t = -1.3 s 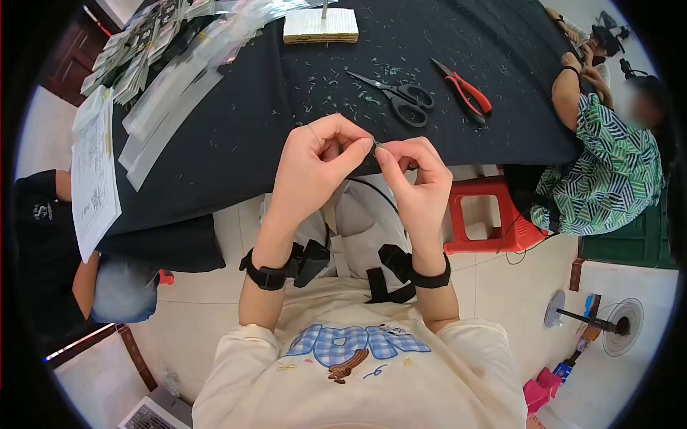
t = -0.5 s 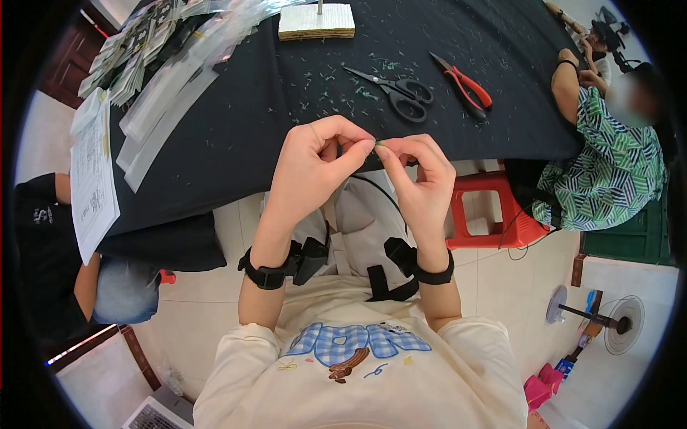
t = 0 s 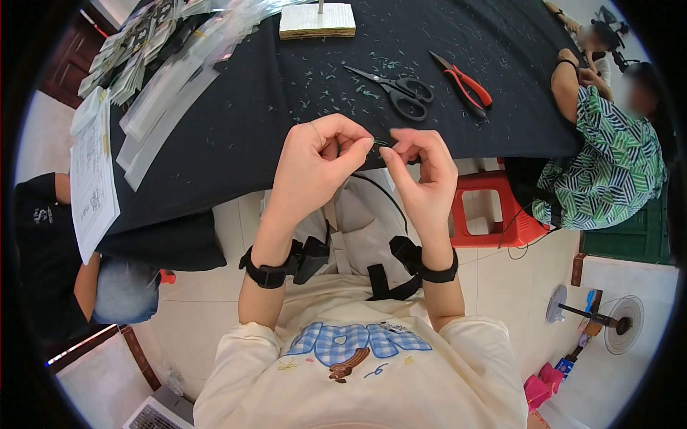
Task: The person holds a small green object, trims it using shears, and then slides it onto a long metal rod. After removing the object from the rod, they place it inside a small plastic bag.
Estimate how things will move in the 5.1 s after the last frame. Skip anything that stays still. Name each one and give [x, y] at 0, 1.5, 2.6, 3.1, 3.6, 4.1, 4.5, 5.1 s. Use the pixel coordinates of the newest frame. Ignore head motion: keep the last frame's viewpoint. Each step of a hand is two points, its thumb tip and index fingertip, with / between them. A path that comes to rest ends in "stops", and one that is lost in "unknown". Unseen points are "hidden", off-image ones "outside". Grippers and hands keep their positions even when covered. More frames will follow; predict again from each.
left hand: [365, 143]/[366, 144] [369, 144]/[369, 143] [370, 150]/[372, 147] [370, 155]/[372, 155] [368, 158]/[371, 155] [367, 154]/[369, 153] [368, 155]/[367, 153] [367, 144]/[366, 146]
right hand: [386, 151]/[393, 139] [386, 155]/[387, 138] [398, 146]/[394, 146] [394, 145]/[388, 149] [393, 143]/[385, 148] [389, 152]/[384, 157] [387, 159]/[387, 160] [475, 94]/[478, 88]

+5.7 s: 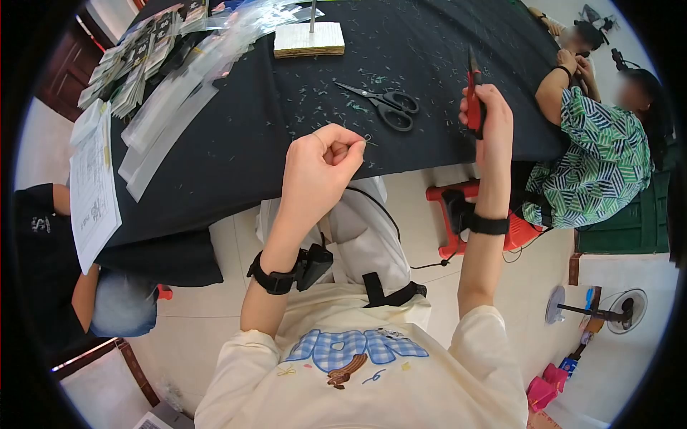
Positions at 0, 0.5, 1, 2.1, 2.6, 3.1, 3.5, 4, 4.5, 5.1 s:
small green object with tiny hook: [366, 139] [375, 124] [373, 121] [371, 124] [371, 123] [368, 123] stops
red-handled needle-nose pliers: [473, 94] [427, 163] [400, 171] [385, 175] [385, 175] [385, 176] [380, 178] stops
left hand: [359, 145]/[358, 147] [368, 132]/[365, 131] stops
right hand: [474, 87]/[464, 94] [440, 176]/[428, 163] [410, 193]/[398, 177] [403, 185]/[385, 181] [398, 187]/[385, 184] [397, 188]/[387, 187] [389, 190]/[380, 187] [386, 191]/[376, 186] stops

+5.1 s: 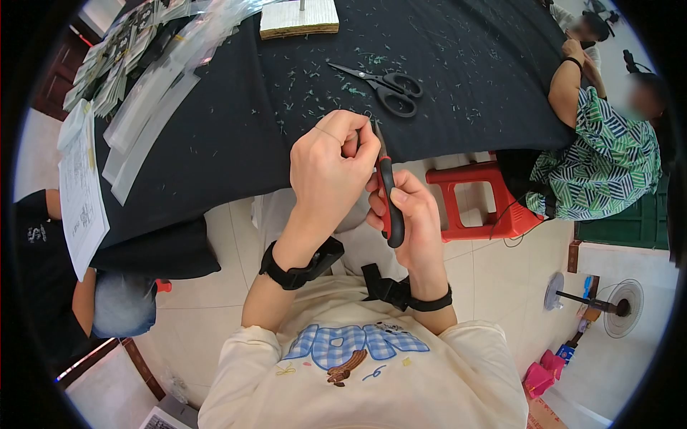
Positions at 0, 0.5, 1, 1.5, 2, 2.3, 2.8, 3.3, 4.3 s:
red-handled needle-nose pliers: [388, 181] [436, 164] [462, 73] stops
black scissors: [381, 85] [381, 85] [381, 85] [381, 82] [422, 83] [421, 94] [423, 81] [429, 136] [391, 143]
right hand: [394, 192]/[379, 184] [441, 180]/[437, 170] [464, 83]/[472, 83] [400, 101]/[408, 84] [431, 99]/[440, 86] [436, 108]/[445, 90] [432, 102]/[433, 62] [411, 165]/[454, 99] [382, 178]/[413, 112]

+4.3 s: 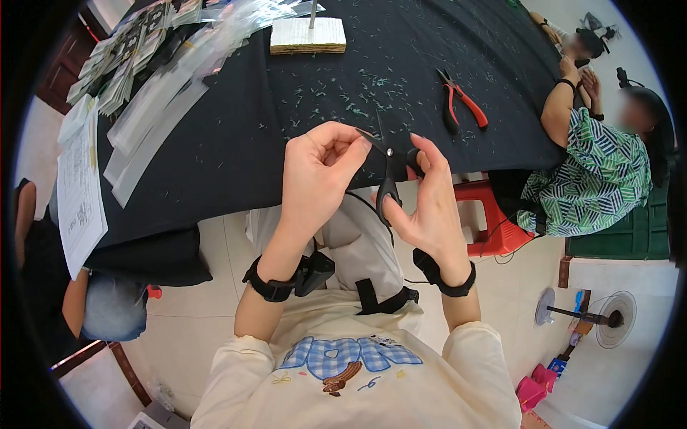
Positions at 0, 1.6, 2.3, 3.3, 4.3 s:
right hand: [384, 198]/[416, 137] [388, 192]/[409, 142] [390, 194]/[405, 147] stops

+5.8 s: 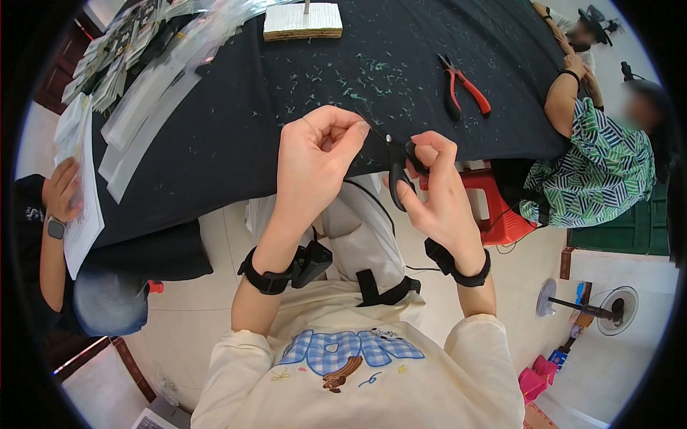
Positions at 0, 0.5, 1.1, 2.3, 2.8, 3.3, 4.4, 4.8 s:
small green object with tiny hook: [368, 123] [361, 121] [359, 121] stops
right hand: [396, 183]/[417, 140] [393, 185]/[413, 139] [391, 182]/[409, 139] [393, 183]/[408, 146] [395, 182]/[412, 147] [393, 182]/[409, 147] stops

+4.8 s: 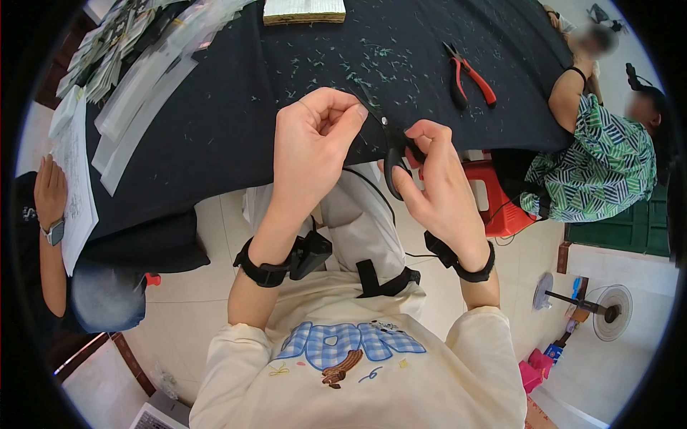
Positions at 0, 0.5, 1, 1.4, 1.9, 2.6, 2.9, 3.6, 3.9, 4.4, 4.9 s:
black scissors: [395, 137] [396, 137] [414, 135] [434, 121] [441, 110] [435, 114] stops
right hand: [396, 168]/[413, 134] [396, 169]/[416, 139] [400, 164]/[430, 132] [424, 149]/[456, 114] [431, 135]/[465, 90] [451, 131]/[443, 91] [432, 106]/[431, 89] [414, 95]/[415, 90] [423, 70]/[422, 60] [435, 74]/[434, 54] [455, 109]/[454, 86]

